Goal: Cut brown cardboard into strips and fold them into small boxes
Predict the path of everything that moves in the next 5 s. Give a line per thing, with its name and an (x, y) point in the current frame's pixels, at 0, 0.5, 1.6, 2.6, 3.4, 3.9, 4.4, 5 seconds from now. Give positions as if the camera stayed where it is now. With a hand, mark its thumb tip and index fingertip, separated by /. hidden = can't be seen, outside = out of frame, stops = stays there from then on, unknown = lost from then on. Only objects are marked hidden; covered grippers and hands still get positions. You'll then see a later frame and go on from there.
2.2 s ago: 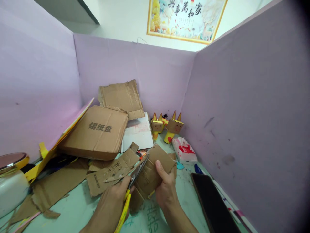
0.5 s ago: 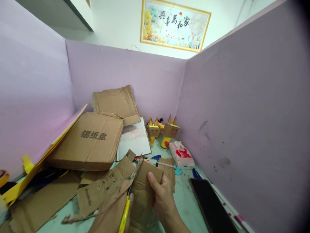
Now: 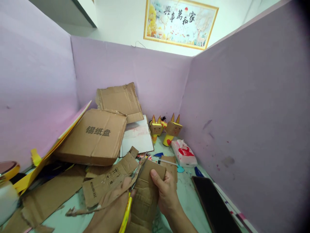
yellow and red scissors: (130, 193) (124, 186) (105, 186) hidden (128, 193) (128, 196) stops
long creased cardboard strip: (146, 197) (144, 202) (145, 166) (174, 155) (170, 156) (168, 156) (161, 163) (158, 162)
thin ragged cardboard sliver: (104, 205) hidden (82, 203) stops
left hand: (130, 198)/(131, 184) (133, 182)/(135, 185) (122, 179)/(111, 176) unknown
right hand: (152, 171)/(151, 166) (149, 169)/(147, 165) (151, 169)/(147, 169) (166, 160)/(167, 151) (162, 164)/(161, 154) (162, 163)/(161, 153) (154, 171)/(158, 156) (154, 171)/(151, 161)

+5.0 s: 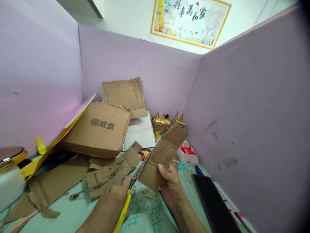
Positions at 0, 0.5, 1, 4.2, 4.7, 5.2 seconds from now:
yellow and red scissors: (130, 187) (132, 185) (132, 187) (134, 182) (136, 174) (138, 180)
long creased cardboard strip: (163, 157) (168, 165) (162, 171) (162, 177) (170, 171) (165, 167)
left hand: (120, 203)/(131, 187) (123, 195)/(134, 180) (123, 192)/(134, 178) (127, 189)/(135, 179) (124, 180)/(132, 177) (133, 191)/(145, 178)
right hand: (159, 165)/(155, 156) (162, 163)/(167, 153) (161, 166)/(163, 155) (168, 164)/(169, 159) (174, 165)/(173, 161) (169, 159)/(169, 151)

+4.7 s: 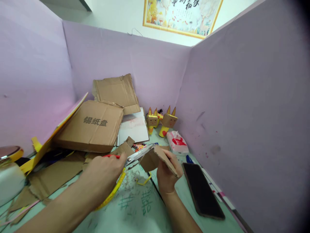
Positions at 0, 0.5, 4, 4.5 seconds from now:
yellow and red scissors: (125, 165) (129, 170) (130, 174) (129, 175)
long creased cardboard strip: (156, 160) (153, 157) (142, 180) (141, 182)
left hand: (114, 170)/(122, 167) (123, 180)/(135, 169) (129, 172)/(132, 172) (129, 175)/(131, 174)
right hand: (159, 155)/(159, 151) (156, 150)/(158, 143) (143, 157)/(142, 150) (142, 158)/(143, 151)

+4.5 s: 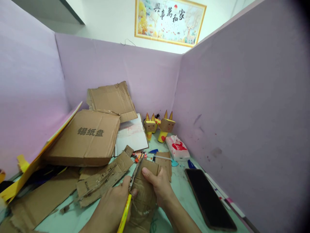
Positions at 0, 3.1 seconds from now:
yellow and red scissors: (130, 190) (56, 191)
long creased cardboard strip: (144, 197) (93, 167)
wide printed cardboard piece: (104, 179) (160, 198)
left hand: (130, 190)/(132, 188) (78, 177)/(67, 176)
right hand: (143, 169)/(143, 160) (189, 161)/(186, 151)

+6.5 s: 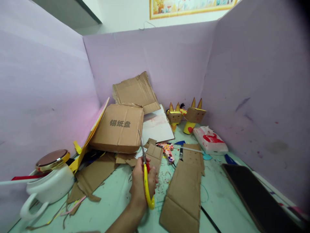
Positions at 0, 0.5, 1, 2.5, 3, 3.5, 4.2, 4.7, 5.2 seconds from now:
yellow and red scissors: (145, 167) (145, 164) (156, 170) hidden hidden (151, 164) (144, 164) (120, 156) (139, 162)
long creased cardboard strip: (154, 159) (154, 159) (154, 159) (154, 159) (154, 159) (154, 159) (152, 172) (144, 165) (155, 152)
wide printed cardboard piece: (183, 194) (183, 194) (183, 194) (202, 145) (206, 144) (205, 145) (171, 172) (174, 163) (166, 169)
left hand: (156, 166)/(150, 162) (160, 166)/(152, 161) (168, 174)/(162, 171) unknown

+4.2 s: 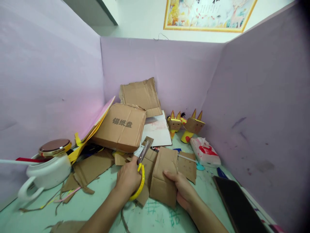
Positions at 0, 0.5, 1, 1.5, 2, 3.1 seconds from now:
yellow and red scissors: (139, 164) (120, 153) (137, 161) (148, 168) (142, 164) (140, 171)
long creased cardboard strip: (146, 173) (142, 165) (153, 154) (166, 144) (158, 139) (156, 188)
wide printed cardboard piece: (164, 176) (170, 168) (163, 172) (166, 173) (160, 168) (166, 159)
left hand: (135, 171)/(139, 165) (134, 158)/(128, 150) (152, 165)/(143, 159) (165, 170)/(157, 163) (158, 165)/(157, 161) (151, 171)/(147, 163)
right hand: (165, 171)/(163, 164) (168, 167)/(168, 159) (164, 172)/(160, 163) (166, 169)/(161, 162) (175, 159)/(169, 160) (172, 163)/(170, 165)

